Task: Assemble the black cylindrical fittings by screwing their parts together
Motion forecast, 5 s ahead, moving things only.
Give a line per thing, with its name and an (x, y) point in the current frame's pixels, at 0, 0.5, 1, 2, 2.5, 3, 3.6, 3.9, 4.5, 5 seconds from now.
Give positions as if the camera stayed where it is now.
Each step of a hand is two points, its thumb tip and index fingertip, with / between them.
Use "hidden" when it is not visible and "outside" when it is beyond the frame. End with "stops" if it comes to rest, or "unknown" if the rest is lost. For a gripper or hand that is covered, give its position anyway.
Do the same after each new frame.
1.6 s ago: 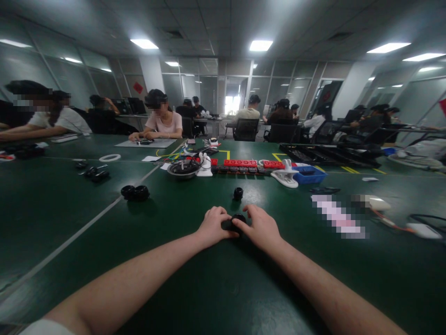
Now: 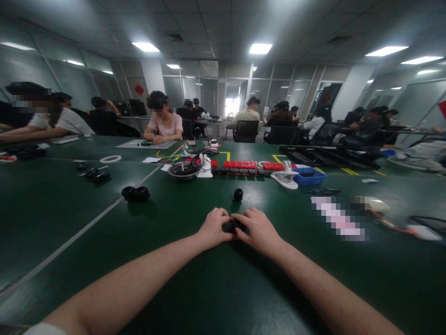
right hand: (238, 229)/(232, 217) (241, 233)/(229, 222) (243, 230)/(238, 234) (242, 223)/(248, 223) (234, 226)/(240, 218) (234, 226)/(240, 221) (239, 227)/(233, 217) (238, 230)/(231, 216) (239, 236)/(227, 223) (244, 228)/(243, 228)

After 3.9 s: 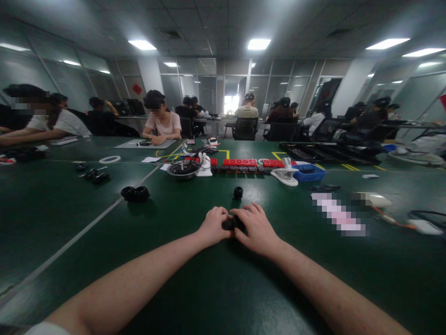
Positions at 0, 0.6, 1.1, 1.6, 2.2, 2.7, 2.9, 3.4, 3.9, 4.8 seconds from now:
right hand: (238, 228)/(230, 214) (239, 234)/(227, 221) (244, 226)/(243, 226) (245, 220)/(245, 218) (233, 222)/(240, 216) (233, 223)/(239, 217) (233, 223)/(239, 217) (233, 222)/(239, 217) (234, 222)/(238, 217) (233, 226)/(230, 210)

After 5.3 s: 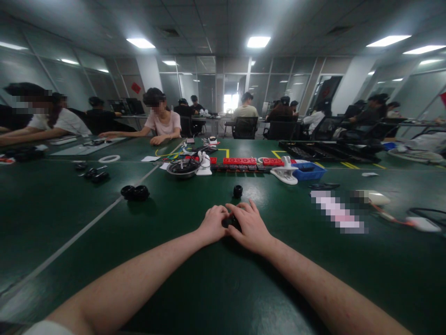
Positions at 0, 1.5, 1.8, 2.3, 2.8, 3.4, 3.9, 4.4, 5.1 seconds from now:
right hand: (231, 226)/(226, 206) (242, 219)/(237, 207) (241, 216)/(237, 206) (238, 215)/(238, 204) (236, 216)/(237, 207) (232, 223)/(236, 213) (234, 223)/(234, 212) (229, 224)/(229, 205) (228, 225)/(225, 212)

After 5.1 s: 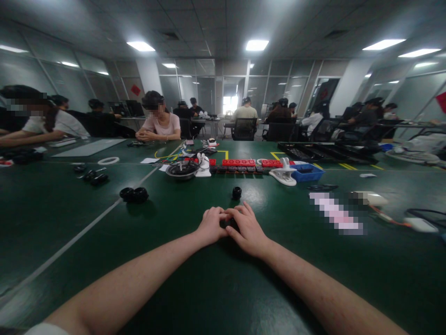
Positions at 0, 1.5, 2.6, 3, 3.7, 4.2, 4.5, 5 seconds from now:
right hand: (227, 227)/(223, 214) (236, 221)/(238, 217) (230, 224)/(235, 211) (233, 222)/(234, 211) (232, 223)/(236, 213) (232, 223)/(237, 209) (236, 224)/(233, 206) (231, 230)/(225, 211)

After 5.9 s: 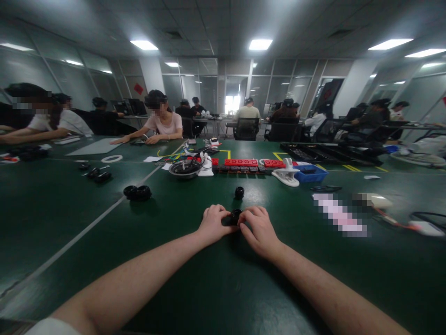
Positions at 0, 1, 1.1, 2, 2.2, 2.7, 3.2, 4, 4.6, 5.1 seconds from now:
black round cap nut: (237, 214) (238, 215) (238, 215) (240, 217) (239, 217) (241, 216) (250, 203) (260, 212) (256, 223) (254, 224)
right hand: (243, 224)/(240, 225) (244, 217)/(242, 214) (243, 217)/(242, 214) (235, 225)/(237, 212) (235, 224)/(238, 213) (237, 223)/(239, 211) (248, 210)/(249, 198) (260, 217)/(260, 206) (258, 230)/(253, 214) (255, 231)/(252, 220)

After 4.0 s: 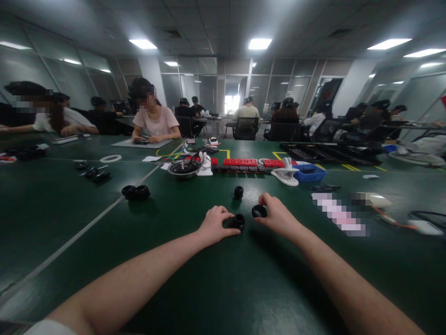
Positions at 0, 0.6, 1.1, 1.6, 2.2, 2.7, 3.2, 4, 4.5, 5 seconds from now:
black threaded fitting body: (237, 222) (237, 222) (237, 221) (225, 210) (176, 205) (121, 205) stops
black round cap nut: (259, 211) (256, 223) stops
left hand: (240, 232)/(236, 218) (240, 232)/(235, 218) (240, 232)/(235, 218) (229, 215)/(221, 207) (182, 207)/(172, 203) (130, 208)/(116, 209) (128, 207)/(114, 206) (199, 232)/(195, 206) (250, 231)/(251, 217) (253, 237)/(257, 226)
right hand: (259, 217)/(260, 206) (258, 230)/(252, 213) (255, 231)/(251, 220) (252, 233)/(251, 220) (252, 234)/(252, 220) (252, 234)/(252, 220) (252, 233)/(252, 220) (252, 235)/(250, 217) (254, 236)/(249, 201) (253, 240)/(251, 196)

